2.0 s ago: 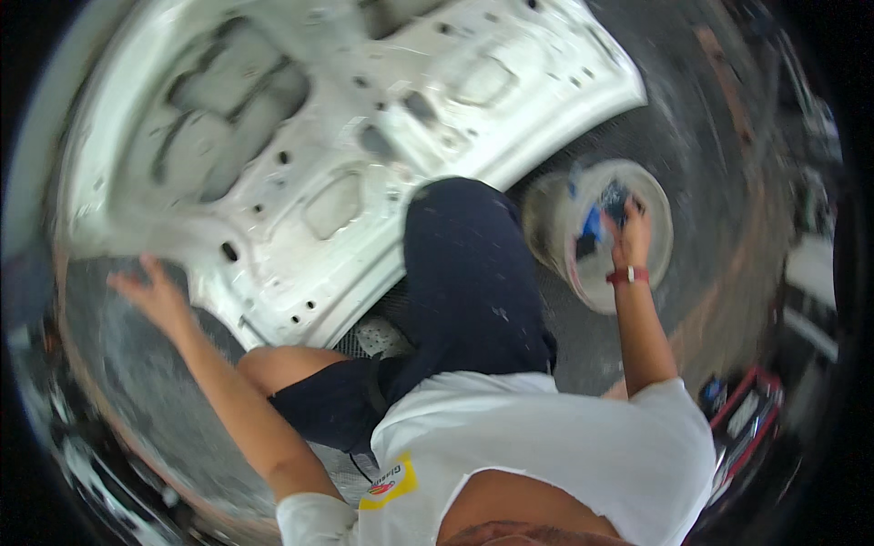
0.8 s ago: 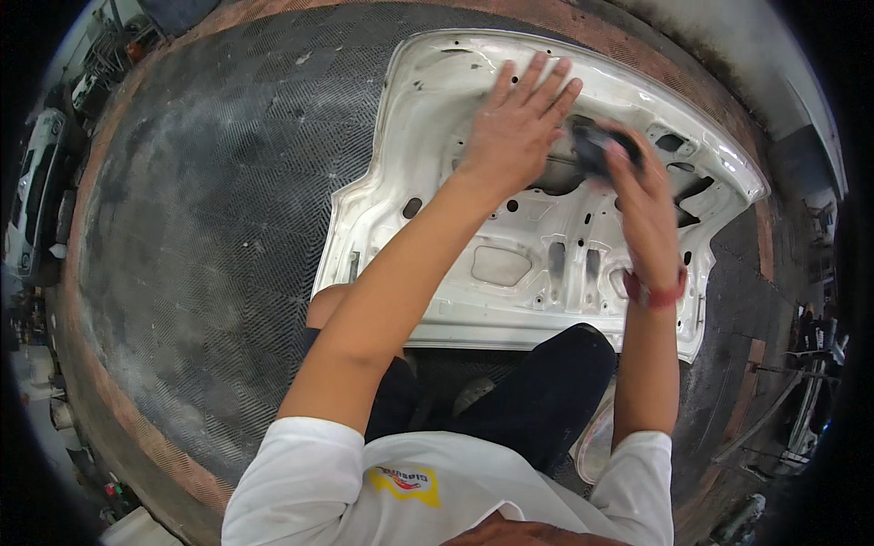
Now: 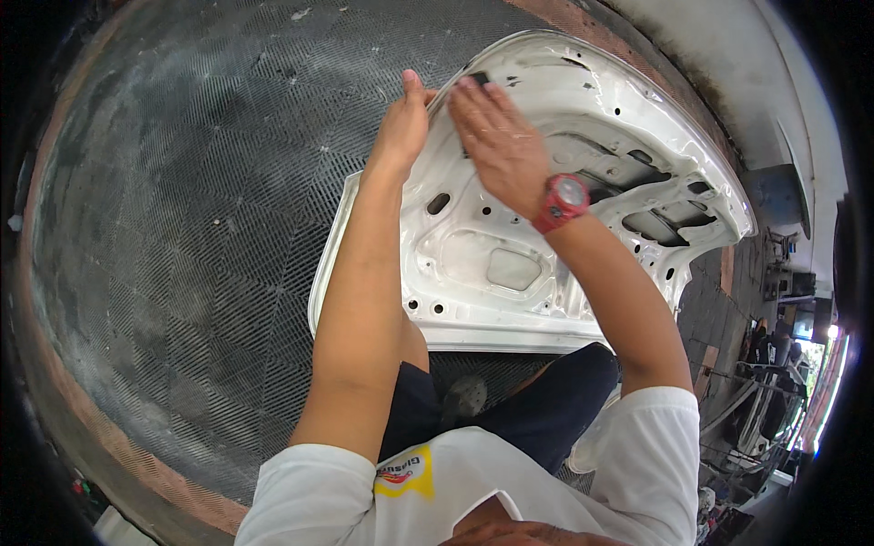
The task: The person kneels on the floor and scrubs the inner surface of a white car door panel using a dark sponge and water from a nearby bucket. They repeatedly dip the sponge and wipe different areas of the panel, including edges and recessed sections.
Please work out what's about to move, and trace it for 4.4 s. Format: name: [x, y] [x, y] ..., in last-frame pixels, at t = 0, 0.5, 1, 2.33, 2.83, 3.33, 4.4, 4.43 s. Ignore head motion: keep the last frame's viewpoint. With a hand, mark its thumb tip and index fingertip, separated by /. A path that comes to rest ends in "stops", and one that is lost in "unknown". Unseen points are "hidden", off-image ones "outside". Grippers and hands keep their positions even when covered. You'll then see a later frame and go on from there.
dark sanding sponge: [477, 85] [526, 68] [616, 78] [614, 94] [557, 62] [597, 81] [585, 82] [568, 76]
left hand: [408, 74]/[440, 96] [426, 73]/[446, 100] [428, 75]/[434, 100] [430, 77]/[425, 98] [424, 76]/[426, 95] [434, 78]/[433, 104] stops
right hand: [476, 142]/[456, 106] [532, 125]/[498, 82] [585, 114]/[600, 61] [604, 109]/[616, 74] [561, 96]/[557, 61] [588, 104]/[594, 68] [562, 132]/[553, 84] [543, 131]/[531, 85]

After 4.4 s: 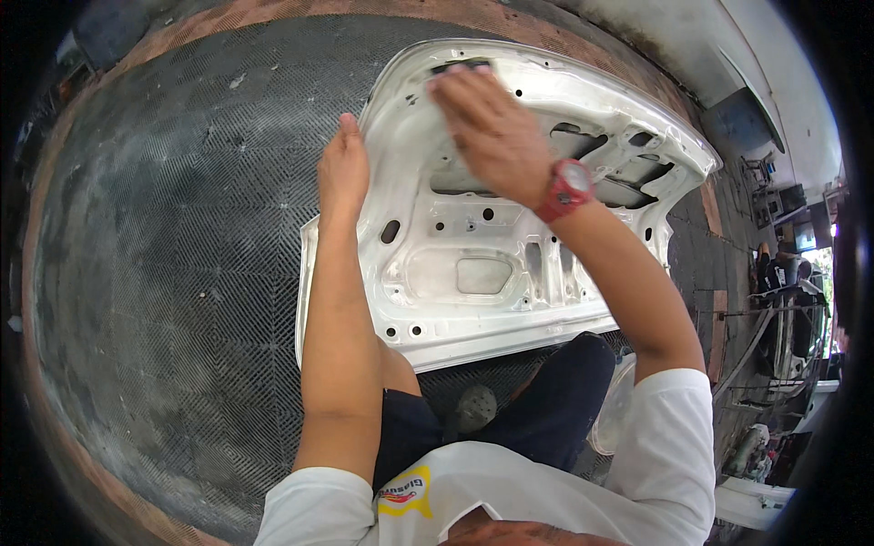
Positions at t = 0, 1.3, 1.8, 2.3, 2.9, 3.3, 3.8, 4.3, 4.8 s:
dark sanding sponge: [460, 71] [668, 127] [565, 65] [642, 111] [674, 283] [609, 400] [626, 390] [624, 371] [602, 389]
translucent plastic bucket: [613, 407] [613, 407] [613, 407] [613, 407] [613, 407] [610, 386] [633, 375] [683, 365] [683, 365]
left hand: [343, 115]/[350, 133] [361, 114]/[348, 129] [372, 119]/[347, 136] [364, 118]/[338, 129] [484, 111]/[398, 65] [647, 244]/[650, 200] [633, 229]/[635, 194] [604, 150]/[609, 105] [584, 117]/[585, 69]
right hand: [454, 131]/[426, 93] [660, 130]/[664, 117] [543, 102]/[558, 60] [648, 130]/[658, 110] [688, 285]/[684, 267] [611, 403]/[616, 398] [633, 391]/[635, 388] [622, 363]/[616, 361] [576, 379]/[577, 384]

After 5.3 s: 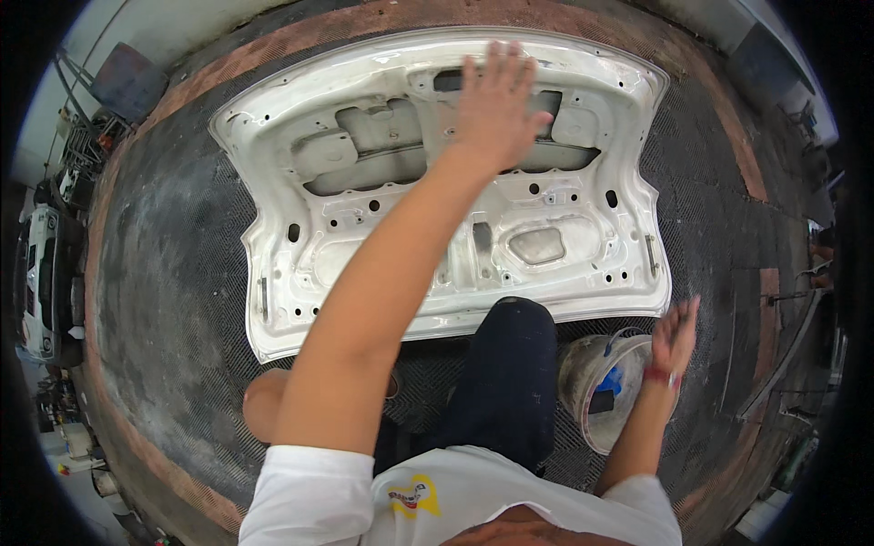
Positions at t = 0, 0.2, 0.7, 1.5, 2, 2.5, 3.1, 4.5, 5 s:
dark sanding sponge: [679, 322] [547, 103] [539, 38] [531, 44] [534, 58] [644, 104] [663, 166] [674, 102] [674, 97]
left hand: [542, 110]/[529, 59] [540, 112]/[538, 65] [303, 87]/[279, 67] [283, 91]/[262, 78] [277, 94]/[258, 77] stops
right hand: [689, 294]/[676, 292] [576, 106]/[568, 86] [507, 48]/[538, 15] [531, 61]/[538, 22] [529, 81]/[549, 44] [650, 99]/[649, 95] [664, 160]/[663, 152] [667, 82]/[673, 80] [660, 82]/[670, 84]

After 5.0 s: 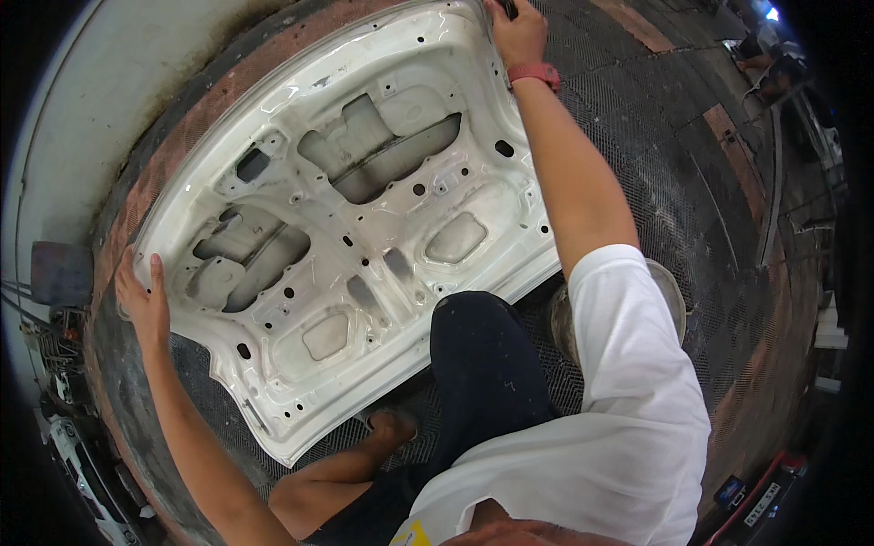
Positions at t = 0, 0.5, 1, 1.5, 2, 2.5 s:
dark sanding sponge: [507, 8] outside [423, 11] [385, 38] [470, 12] [517, 96]
right hand: [482, 2]/outside [453, 6]/outside [416, 38]/[400, 17] [415, 39]/[392, 24] [469, 22]/[462, 8] [518, 95]/[515, 89]

